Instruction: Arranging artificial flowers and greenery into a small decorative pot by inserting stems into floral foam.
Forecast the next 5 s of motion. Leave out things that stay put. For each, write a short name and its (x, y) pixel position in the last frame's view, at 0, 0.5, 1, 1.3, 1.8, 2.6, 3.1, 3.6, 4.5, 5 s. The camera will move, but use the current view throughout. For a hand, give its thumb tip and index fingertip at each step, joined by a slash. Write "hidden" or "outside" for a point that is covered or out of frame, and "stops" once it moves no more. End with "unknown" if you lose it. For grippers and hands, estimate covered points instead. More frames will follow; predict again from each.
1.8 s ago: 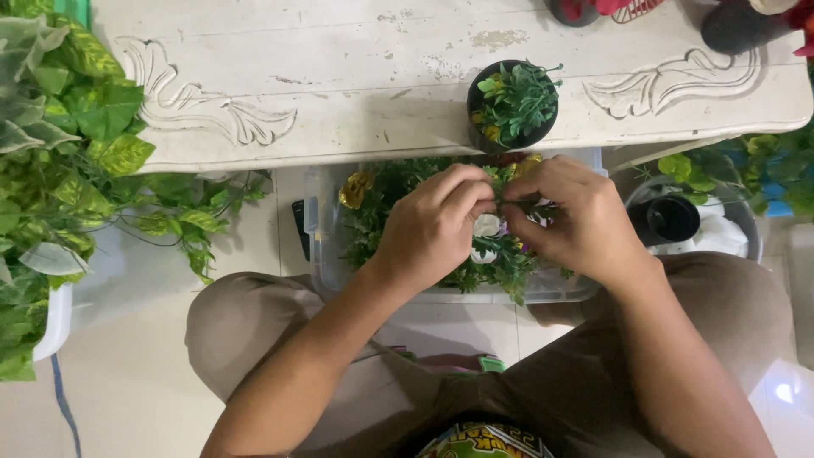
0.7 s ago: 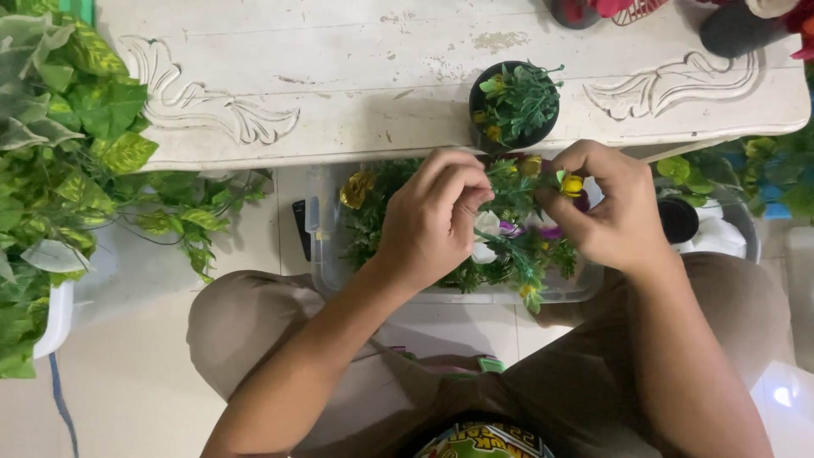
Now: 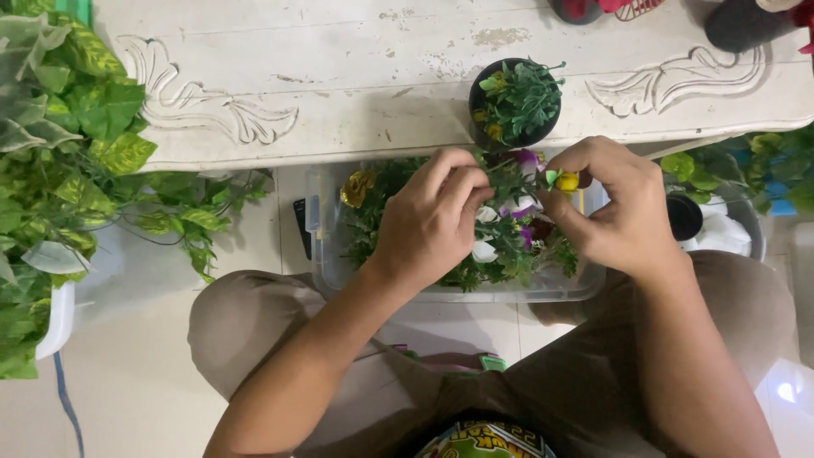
purple flower sprig with yellow buds: (518, 206) (514, 200) (519, 205) (516, 216) (514, 196) (517, 201) (532, 213) (538, 211) (553, 259) (552, 262)
left hand: (475, 186)/(475, 187) (472, 183)/(468, 184) (476, 188)/(475, 190) (476, 195)/(483, 195) (468, 181)/(470, 181) (473, 186)/(471, 188) (479, 185)/(476, 181) (481, 199)/(477, 184) (507, 243)/(508, 225) (499, 240)/(509, 228)
right hand: (553, 203)/(555, 181) (549, 201)/(544, 158) (536, 194)/(529, 167) (533, 190)/(533, 172) (530, 199)/(535, 188) (528, 201)/(531, 159) (566, 191)/(550, 133) (548, 220)/(545, 125) (543, 189)/(544, 142) (543, 192)/(541, 151)

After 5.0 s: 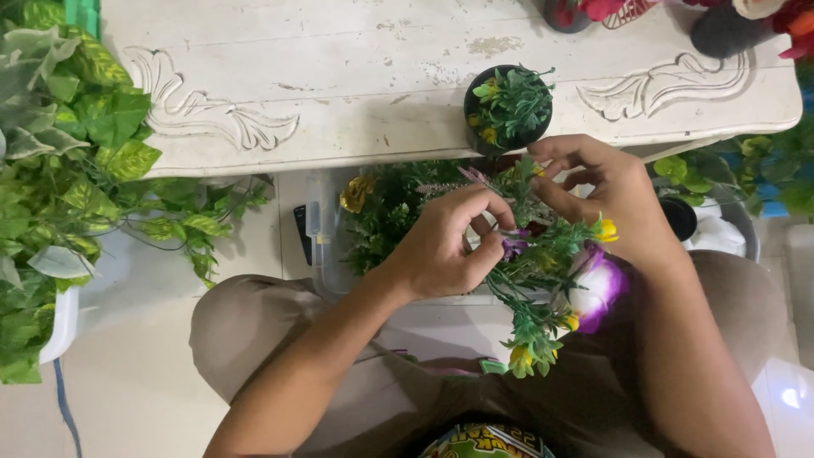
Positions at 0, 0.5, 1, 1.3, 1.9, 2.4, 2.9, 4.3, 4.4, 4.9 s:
purple flower sprig with yellow buds: (549, 261) (544, 245) (523, 222) (517, 218) (509, 206) (508, 193) (522, 199) (604, 187) (614, 166) (646, 117)
left hand: (498, 240)/(507, 228) (485, 216)/(494, 212) (484, 218)/(488, 207) (492, 224)/(498, 211) (489, 223)/(493, 226) (482, 224)/(488, 229) (478, 214)/(482, 210) (526, 230)/(543, 230) (533, 223)/(552, 224) (541, 190)/(559, 156)
right hand: (540, 193)/(537, 152) (566, 169)/(569, 145) (563, 183)/(563, 169) (520, 214)/(507, 210) (511, 223)/(523, 222) (507, 230)/(527, 230) (537, 228)/(522, 190) (535, 274)/(527, 279) (554, 252)/(536, 257) (607, 161)/(574, 154)

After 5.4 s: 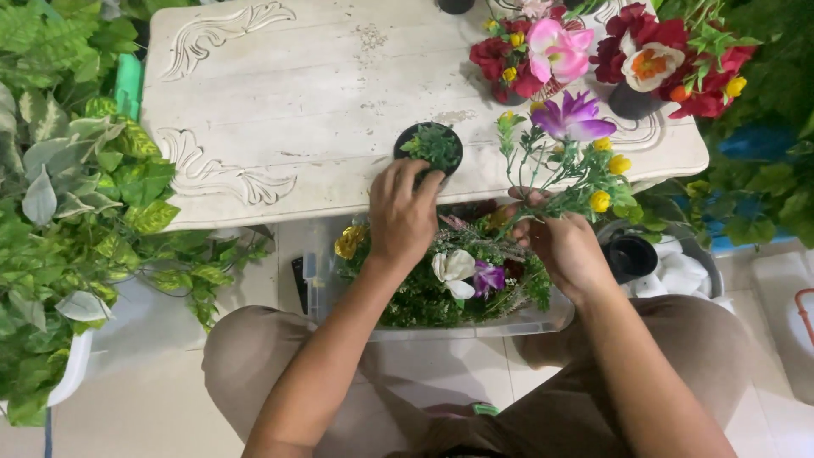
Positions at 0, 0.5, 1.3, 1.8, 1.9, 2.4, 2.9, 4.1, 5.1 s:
purple flower sprig with yellow buds: (563, 163) (525, 150) (492, 144) (451, 124) (452, 120) (464, 107) stops
small black pot with greenery: (429, 150) (380, 138) (376, 130) stops
empty black plastic pot: (630, 257) (630, 257) (630, 257) (630, 257) (630, 257) (630, 257) (630, 257) (627, 238) (618, 250)
left hand: (430, 185)/(439, 175) (386, 168)/(389, 156) (446, 196)/(423, 161) (447, 198)/(434, 170) (440, 193)/(424, 168) (457, 205)/(441, 170) (487, 243)/(472, 191) (611, 274)/(614, 234) (612, 271)/(608, 236)
right hand: (536, 191)/(507, 204) (513, 199)/(498, 208) (486, 189)/(500, 174) (460, 170)/(465, 159) (461, 168)/(467, 156) (463, 182)/(477, 158) (521, 232)/(545, 190) (589, 274)/(616, 246) (594, 274)/(601, 271)

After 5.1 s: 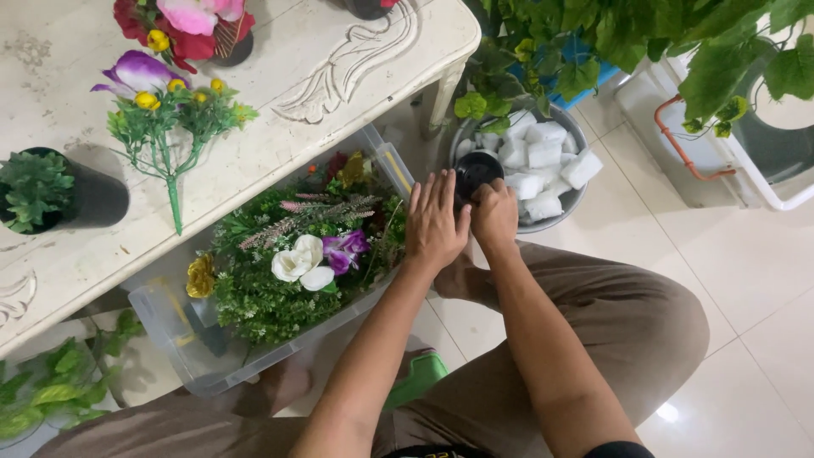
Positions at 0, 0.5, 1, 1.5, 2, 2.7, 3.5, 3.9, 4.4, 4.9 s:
empty black plastic pot: (478, 174) (467, 159) (247, 223) (161, 208) (184, 203) (180, 185) stops
gray basin of foam pieces: (519, 165) (519, 165) (519, 165) (519, 165) (519, 165) (519, 165) (511, 167) (483, 173) (479, 183) (479, 183)
left hand: (469, 207)/(453, 170) (455, 208)/(429, 168) (298, 258)/(227, 210) (257, 243)/(167, 212) (269, 249)/(188, 212) (463, 259)/(431, 210) (475, 213)/(465, 174) (473, 213)/(464, 183) (472, 207)/(467, 180) (461, 202)/(448, 175)
right hand: (472, 205)/(476, 200) (454, 187)/(469, 189) (310, 244)/(303, 237) (244, 248)/(213, 188) (265, 243)/(234, 166) (462, 222)/(492, 181) (462, 234)/(469, 215) (463, 221)/(465, 212) (496, 189)/(500, 174) (478, 160)/(503, 136)

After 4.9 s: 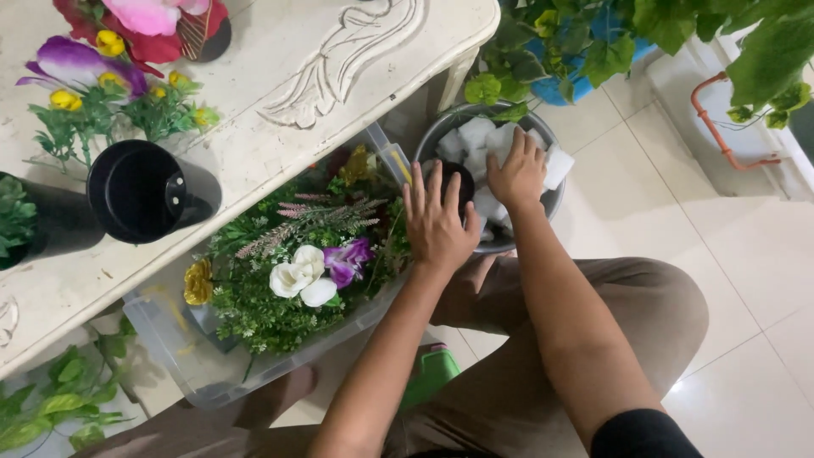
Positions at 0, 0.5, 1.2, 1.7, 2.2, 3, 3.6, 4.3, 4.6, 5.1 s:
white foam block: (504, 137) (509, 144) (462, 178) (459, 178) (466, 187) (428, 182) (279, 273) (201, 280) (211, 284) (195, 298)
larger white foam block: hidden hidden hidden hidden (486, 158) (483, 155) (359, 243) (273, 234) (266, 241) (239, 262)
left hand: (472, 205)/(458, 175) (470, 209)/(462, 199) (476, 187)/(455, 152) (473, 184)/(450, 157) (478, 194)/(453, 169) (451, 181)/(406, 161) (272, 283)/(261, 220) (195, 286)/(176, 244) (231, 295)/(201, 248) (224, 303)/(201, 259)
right hand: (492, 157)/(519, 130) (497, 146)/(524, 132) (488, 185)/(482, 153) (485, 181)/(490, 169) (476, 194)/(475, 164) (499, 167)/(498, 166) (376, 265)/(352, 206) (286, 259)/(250, 205) (286, 266)/(239, 200) (267, 285)/(237, 230)

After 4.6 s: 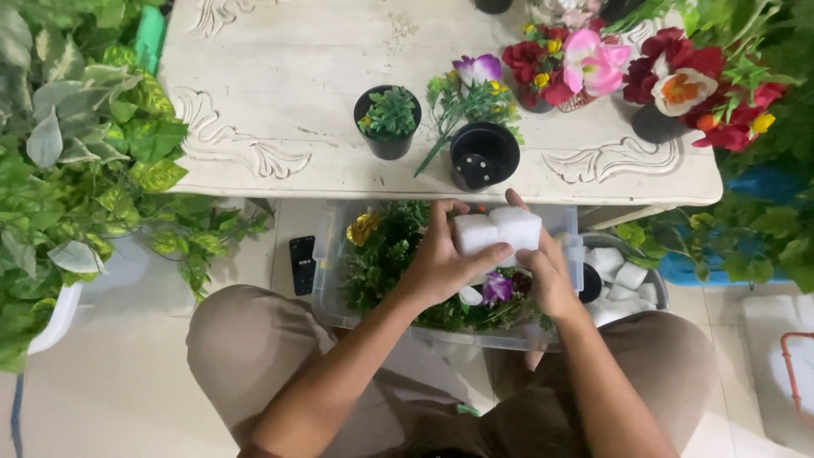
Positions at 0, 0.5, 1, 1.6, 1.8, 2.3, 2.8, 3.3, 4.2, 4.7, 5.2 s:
white foam block: (476, 235) (446, 238) (444, 241) (446, 247) (444, 252) (442, 260) (422, 249) (429, 242) (435, 241) (440, 244) (442, 244)
larger white foam block: (515, 230) (485, 232) (481, 240) (479, 245) (479, 251) (476, 260) (455, 244) (458, 226) (473, 227) stops
clear plastic bin of artificial flowers: (446, 270) (446, 270) (448, 266) (438, 264) (438, 265) (428, 265) stops
left hand: (509, 252)/(470, 208) (484, 254)/(456, 214) (482, 256)/(452, 216) (475, 265)/(452, 225) (475, 268)/(452, 228) (470, 279)/(448, 237) (457, 262)/(426, 224) (457, 252)/(427, 221) (459, 251)/(438, 218) (467, 250)/(444, 222) (467, 250)/(445, 223)
right hand: (523, 255)/(513, 193) (485, 259)/(483, 210) (431, 340)/(436, 314) (430, 343)/(417, 330) (432, 343)/(427, 336) (421, 337)/(429, 337) (454, 301)/(464, 276) (444, 278)/(470, 207) (468, 245)/(484, 213) (473, 240)/(488, 209) (476, 241)/(490, 213)

